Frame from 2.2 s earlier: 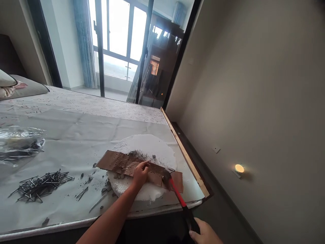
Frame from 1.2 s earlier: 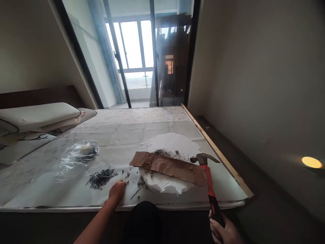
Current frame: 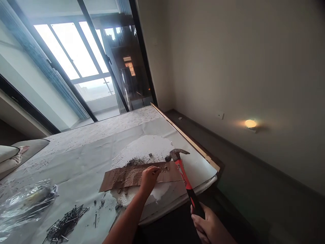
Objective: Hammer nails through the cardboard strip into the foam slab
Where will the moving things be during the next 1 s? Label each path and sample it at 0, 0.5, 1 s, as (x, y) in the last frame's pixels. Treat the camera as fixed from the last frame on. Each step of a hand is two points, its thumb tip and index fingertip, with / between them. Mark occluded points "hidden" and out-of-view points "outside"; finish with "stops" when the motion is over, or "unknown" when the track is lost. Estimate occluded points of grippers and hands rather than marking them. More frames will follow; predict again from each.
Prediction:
steel nail: (158, 170) (152, 171) (166, 168)
left hand: (159, 169)/(161, 171) (154, 170)/(156, 172) (167, 168)/(169, 170)

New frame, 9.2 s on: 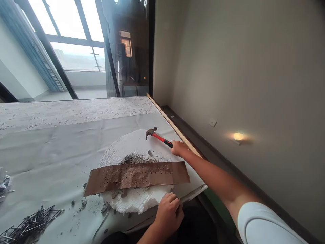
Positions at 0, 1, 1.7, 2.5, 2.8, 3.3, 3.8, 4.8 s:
left hand: (177, 208)/(182, 212) (165, 197)/(170, 196) (165, 199)/(172, 192) (148, 191)/(152, 181) (150, 190)/(154, 184) (151, 190)/(154, 179) (145, 181)/(148, 168) (151, 187)/(157, 184)
right hand: (171, 150)/(173, 147) (154, 176)/(154, 178) (151, 178)/(152, 179) (152, 178)/(152, 179) (152, 178)/(152, 178) (151, 175)/(151, 174) (145, 173)/(147, 175) (154, 179)/(157, 178)

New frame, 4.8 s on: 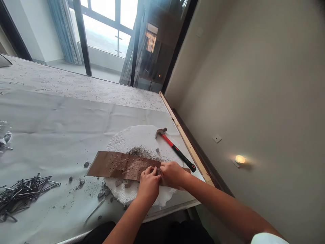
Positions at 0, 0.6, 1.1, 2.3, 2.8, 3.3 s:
left hand: (157, 182)/(162, 181) (159, 170)/(162, 165) (158, 176)/(160, 169) (161, 175)/(161, 172) (161, 167)/(164, 166) (162, 167)/(163, 165)
right hand: (161, 176)/(163, 175) (162, 166)/(161, 166) (168, 174)/(168, 175) (168, 173)/(168, 173) (170, 166)/(168, 168) (171, 168)/(172, 172)

